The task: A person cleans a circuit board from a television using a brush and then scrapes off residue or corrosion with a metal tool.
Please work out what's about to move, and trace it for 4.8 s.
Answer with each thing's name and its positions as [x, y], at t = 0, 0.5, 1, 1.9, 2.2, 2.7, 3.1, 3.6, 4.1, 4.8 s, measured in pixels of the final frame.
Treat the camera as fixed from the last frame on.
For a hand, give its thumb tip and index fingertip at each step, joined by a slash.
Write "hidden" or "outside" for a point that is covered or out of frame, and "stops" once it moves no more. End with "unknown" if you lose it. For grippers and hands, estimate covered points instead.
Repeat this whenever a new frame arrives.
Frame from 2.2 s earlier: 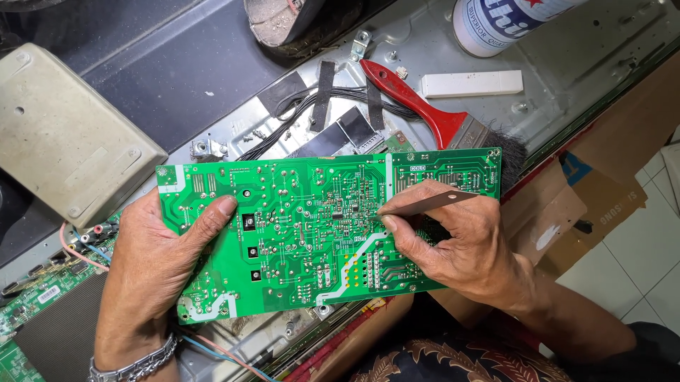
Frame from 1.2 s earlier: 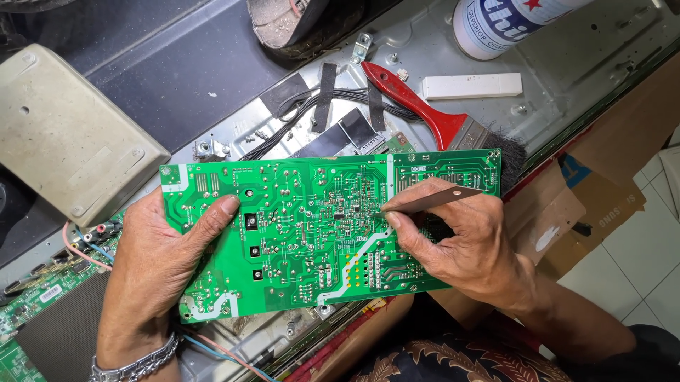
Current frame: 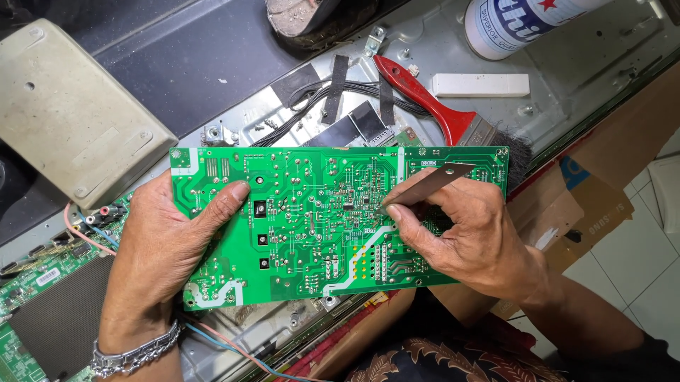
metal cutter blade: [426, 186] [428, 184] [425, 184] [426, 186] [426, 185] [432, 164] [430, 136] [392, 159] [381, 164] [385, 163]
right hand: [394, 207]/[391, 203] [394, 206]/[392, 202] [393, 207]/[389, 200] [393, 207]/[391, 205] [394, 209]/[392, 204] [398, 195]/[393, 184] [389, 167]/[385, 159] [365, 182]/[363, 172] [353, 187]/[350, 174] [354, 186]/[354, 176]

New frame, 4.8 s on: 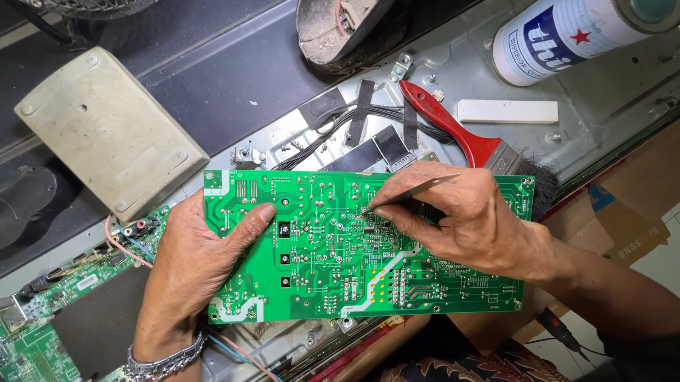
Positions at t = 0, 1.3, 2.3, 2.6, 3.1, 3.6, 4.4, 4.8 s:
metal cutter blade: [408, 193] [410, 192] [416, 193] [414, 190] [415, 188] [416, 181] [413, 169] [414, 171]
right hand: [377, 214]/[377, 205] [379, 211]/[379, 202] [384, 214]/[381, 204] [382, 211]/[381, 204] [384, 208]/[381, 201] [383, 201]/[382, 190] stops

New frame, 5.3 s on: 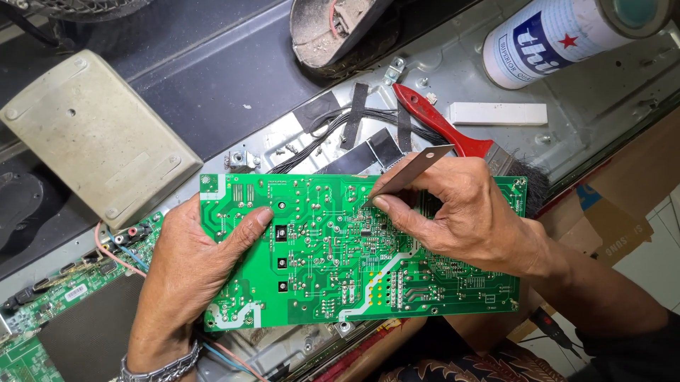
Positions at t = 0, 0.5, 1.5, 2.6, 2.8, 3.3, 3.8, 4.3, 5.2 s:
large green circuit board: [362, 248] [365, 249] [362, 248] [368, 247] [353, 246] [310, 271] [389, 232] [385, 217] [367, 215]
metal cutter blade: [409, 174] [407, 176] [402, 171] [416, 175] [612, 181] [466, 277] [443, 146] [434, 156] [423, 262]
left hand: [266, 213]/[264, 208] [267, 214]/[265, 207] [268, 213]/[265, 208] [262, 210]/[262, 205] [216, 216]/[227, 200] outside outside/[419, 369] [298, 219]/[245, 186] [307, 207]/[260, 191]
right hand: [377, 202]/[377, 196] [375, 206]/[373, 197] [374, 207]/[377, 202] [384, 210]/[383, 205] [544, 198]/[533, 191] [441, 311]/[422, 292] [416, 178]/[404, 171] [414, 192]/[406, 183] [385, 264]/[389, 258]

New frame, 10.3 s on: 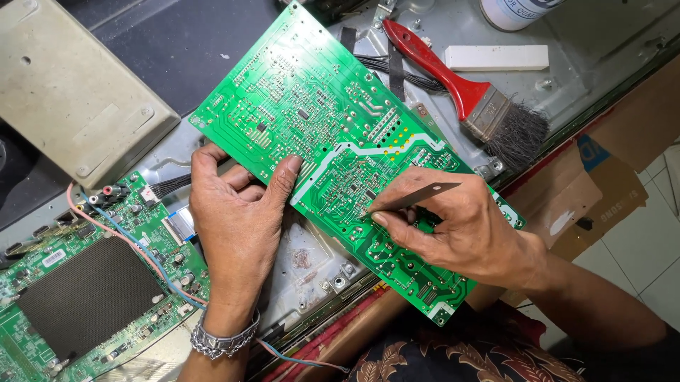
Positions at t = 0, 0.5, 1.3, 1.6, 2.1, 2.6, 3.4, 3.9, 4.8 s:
metal cutter blade: [413, 197] [412, 194] [412, 188] [413, 191] [469, 146] [427, 176] [434, 172] [391, 156] [387, 177]
right hand: [374, 218]/[374, 211] [373, 218]/[374, 209] [377, 212]/[374, 205] [376, 214]/[376, 211] [425, 167]/[418, 163] [388, 197]/[392, 198] [396, 198]/[394, 198] [359, 186]/[355, 174] [351, 192]/[352, 187]

